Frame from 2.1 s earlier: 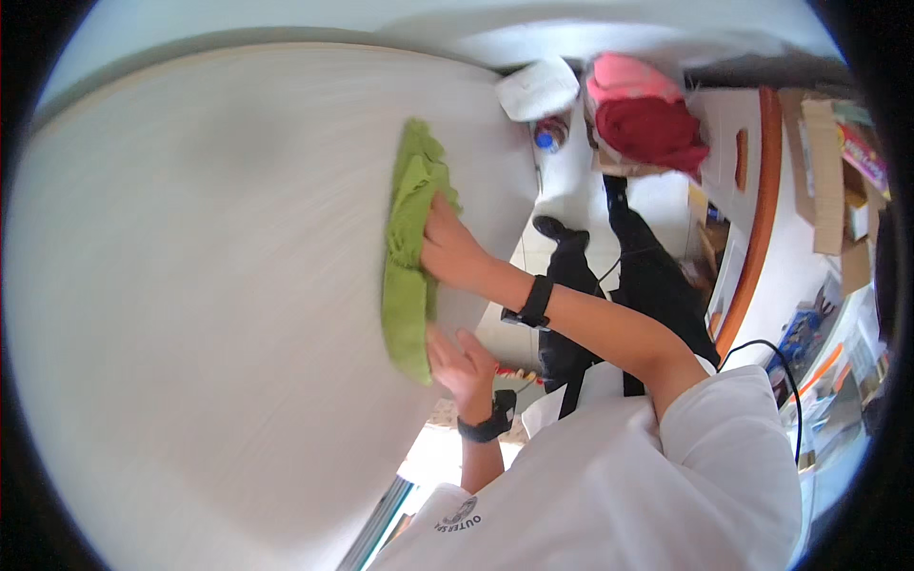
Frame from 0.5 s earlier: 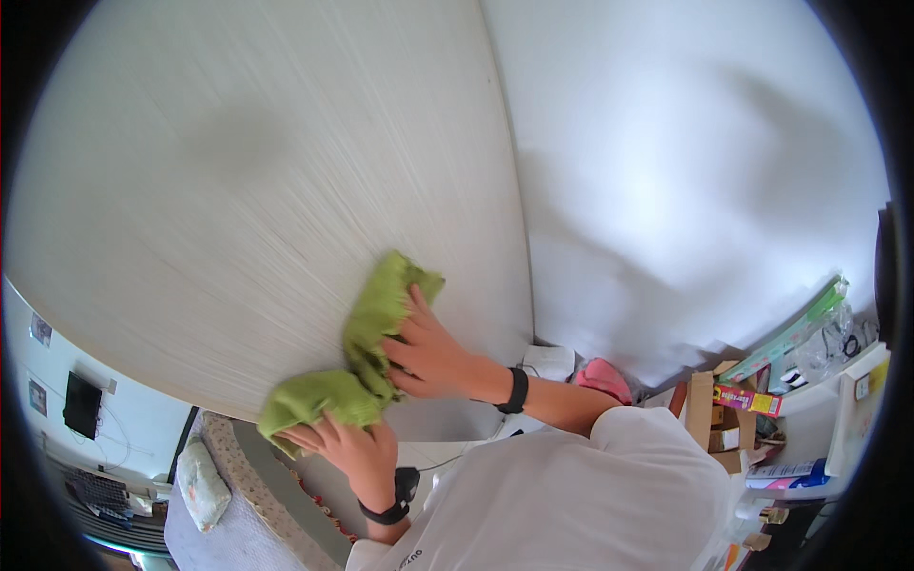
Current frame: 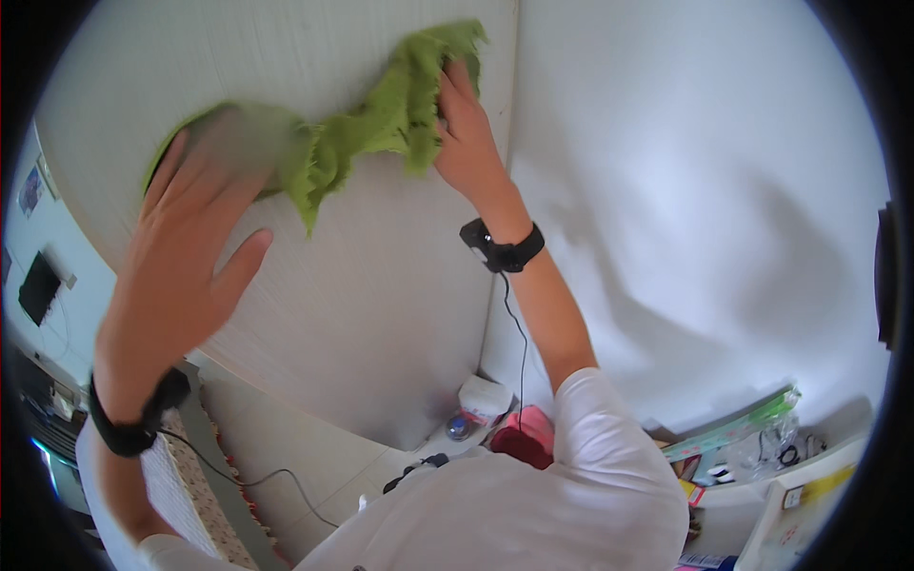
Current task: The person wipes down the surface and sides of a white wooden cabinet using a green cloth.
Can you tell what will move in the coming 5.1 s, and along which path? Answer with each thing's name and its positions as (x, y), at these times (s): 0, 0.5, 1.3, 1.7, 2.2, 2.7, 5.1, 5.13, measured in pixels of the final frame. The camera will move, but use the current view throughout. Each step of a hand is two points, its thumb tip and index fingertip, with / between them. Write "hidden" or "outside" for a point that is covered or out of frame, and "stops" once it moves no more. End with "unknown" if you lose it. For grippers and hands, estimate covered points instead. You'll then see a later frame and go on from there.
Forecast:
green cloth: (350, 136) (441, 24) outside (375, 221) (336, 363) (323, 349) (288, 328) (281, 330)
left hand: (237, 232)/(247, 160) (405, 18)/outside outside (344, 236)/(317, 188) (304, 395)/(292, 382) (306, 363)/(295, 347) (292, 322)/(275, 277) (290, 318)/(270, 269)
right hand: (418, 127)/(418, 85) (482, 64)/(486, 34) (476, 15)/outside (433, 215)/(431, 180) (353, 360)/(335, 330) (329, 376)/(310, 348) (288, 400)/(317, 386) (276, 393)/(303, 379)

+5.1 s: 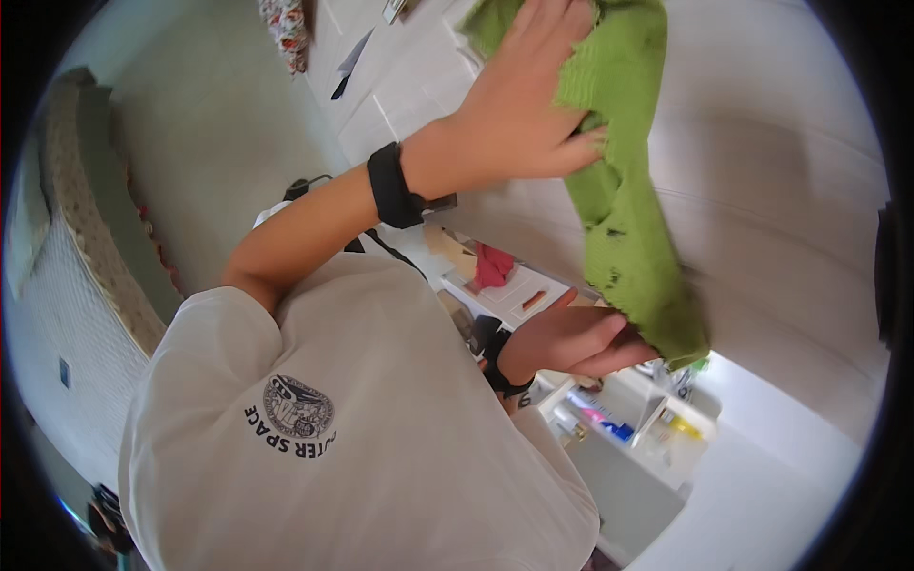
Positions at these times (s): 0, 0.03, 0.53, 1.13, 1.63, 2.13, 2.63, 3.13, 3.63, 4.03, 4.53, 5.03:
green cloth: (621, 171) (624, 180) (614, 153) (624, 161) (622, 161) (540, 129) (540, 121) (605, 114) (845, 214) hidden (851, 302) (580, 183)
left hand: (587, 131)/(596, 40) (591, 127)/(592, 17) (589, 123)/(634, 54) (610, 107)/(644, 63) (592, 128)/(615, 109) (518, 91)/(530, 71) (507, 108)/(522, 83) (567, 119)/(597, 73) unknown
right hand: (625, 314)/(668, 312) (632, 313)/(676, 313) (615, 215)/(643, 219) (634, 215)/(672, 220) (619, 208)/(651, 211) (552, 193)/(584, 192) (518, 175)/(545, 177) (564, 177)/(602, 180) (773, 314)/(804, 328) unknown

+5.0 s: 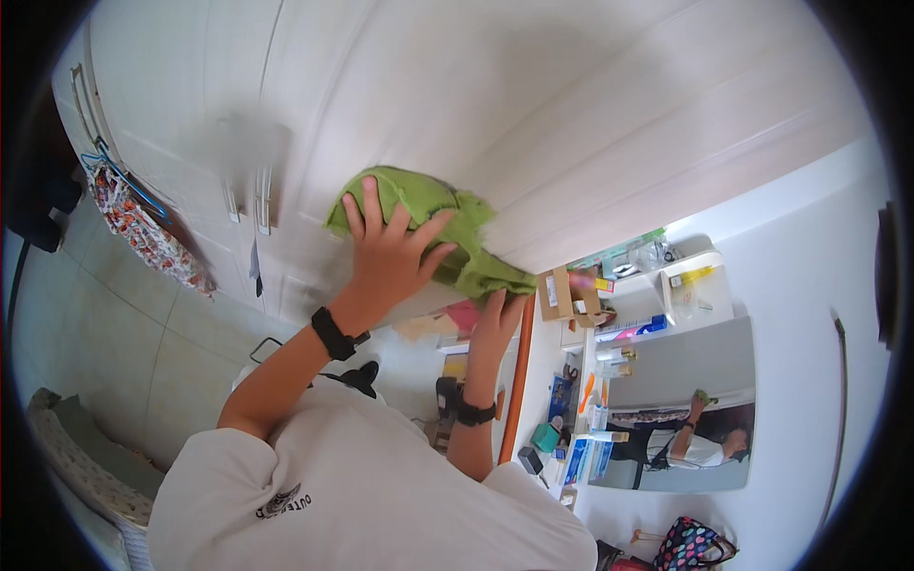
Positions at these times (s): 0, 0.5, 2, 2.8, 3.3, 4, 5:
green cloth: (450, 228) (430, 233) (430, 239) (431, 243) (496, 239) (469, 240) (434, 272)
left hand: (448, 245)/(447, 212) (407, 222)/(397, 180) (391, 248)/(372, 209) (396, 253)/(374, 208) (473, 266)/(465, 224) (481, 252)/(453, 216) (418, 262)/(379, 241)
right hand: (500, 287)/(517, 271) (468, 284)/(506, 264) (485, 269)/(520, 246) (495, 265)/(522, 242) (547, 272)/(552, 257) (505, 268)/(498, 261) (467, 287)/(471, 263)

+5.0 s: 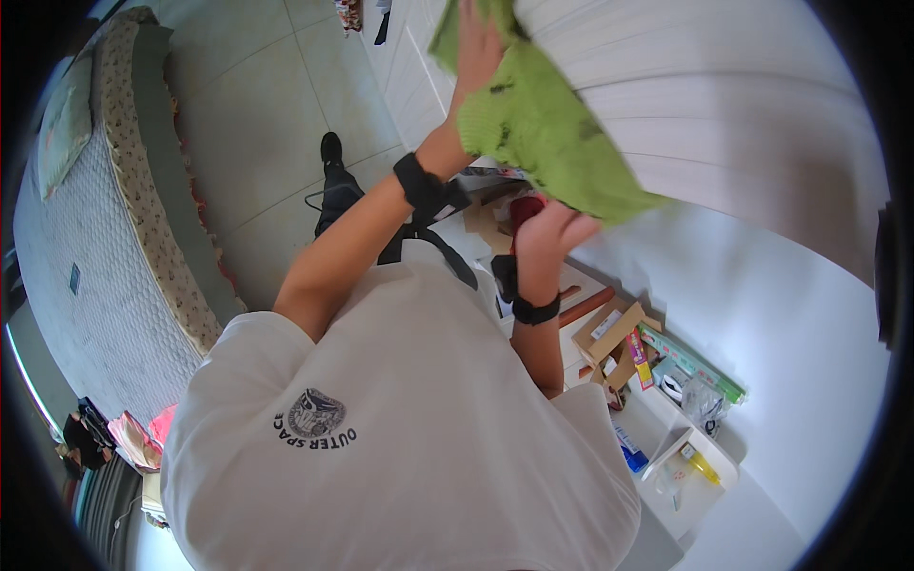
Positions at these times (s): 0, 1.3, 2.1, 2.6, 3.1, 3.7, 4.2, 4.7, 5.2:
green cloth: (543, 128) (517, 130) (532, 135) (496, 95) (447, 98) (433, 111) (411, 123) (408, 120) (450, 134)
left hand: (538, 107)/(518, 32) (526, 116)/(501, 47) (548, 108)/(521, 44) (511, 72)/(496, 36) (462, 95)/(451, 67) (452, 119)/(454, 107) (425, 117)/(424, 109) (424, 124)/(422, 117) (475, 150)/(469, 118)
right hand: (559, 185)/(587, 171) (548, 196)/(577, 174) (539, 220)/(559, 198) (466, 160)/(499, 109) (440, 139)/(438, 100) (435, 142)/(420, 125) (414, 151)/(405, 141) (404, 143)/(391, 130) (452, 181)/(450, 174)

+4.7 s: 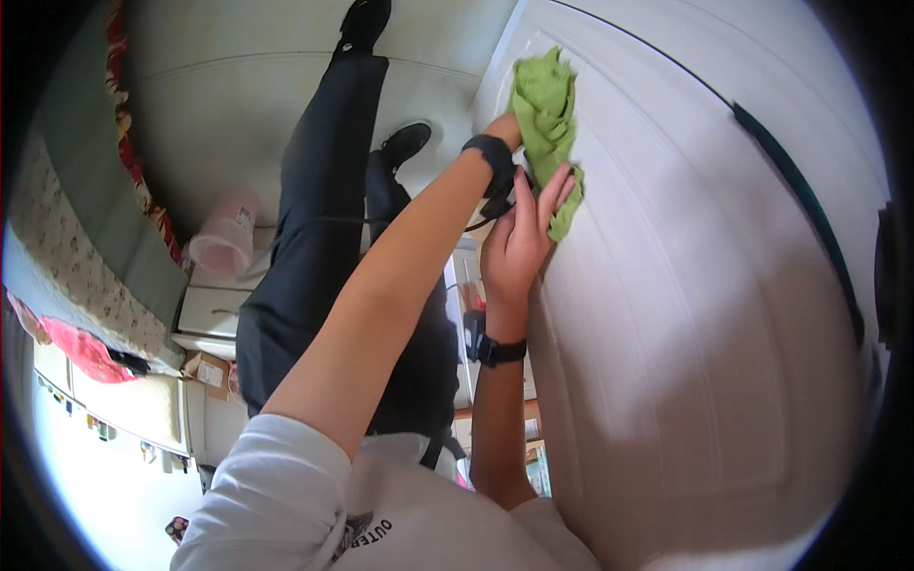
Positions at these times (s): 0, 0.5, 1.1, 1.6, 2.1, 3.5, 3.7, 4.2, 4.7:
green cloth: (548, 128) (593, 371) (590, 570) outside outside outside outside outside outside
left hand: (555, 130)/(558, 106) (588, 386)/(630, 361) outside outside unknown
right hand: (518, 211)/(520, 169) (529, 427)/(536, 417) (569, 516)/(598, 523) (541, 518)/(548, 504) (413, 336)/(411, 337) (504, 497)/(510, 474) outside outside outside

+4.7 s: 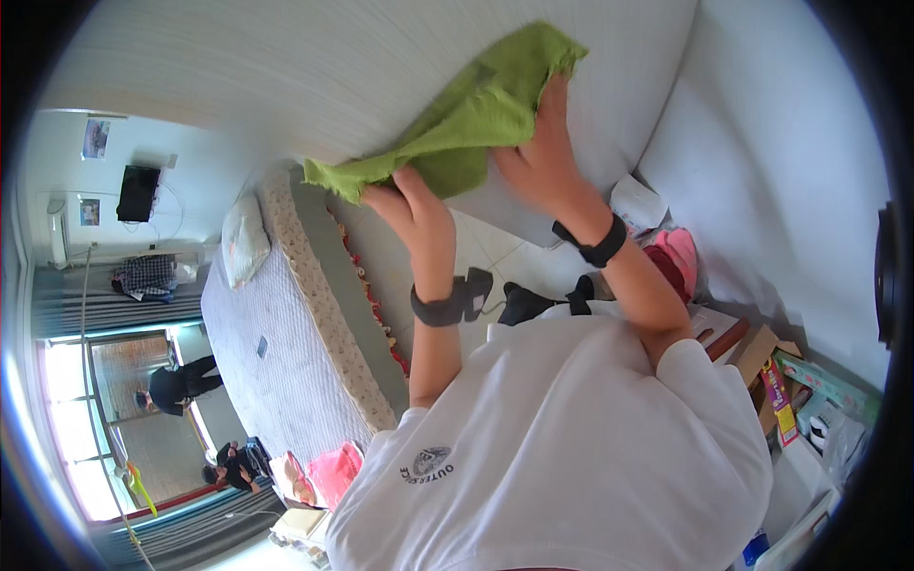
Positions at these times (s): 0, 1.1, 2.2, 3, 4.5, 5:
green cloth: (457, 126) (453, 116) hidden (486, 49) (487, 93) (511, 130)
left hand: (385, 157)/(326, 150) (366, 165)/(352, 147) unknown
right hand: (486, 120)/(490, 64) (487, 120)/(472, 90) unknown

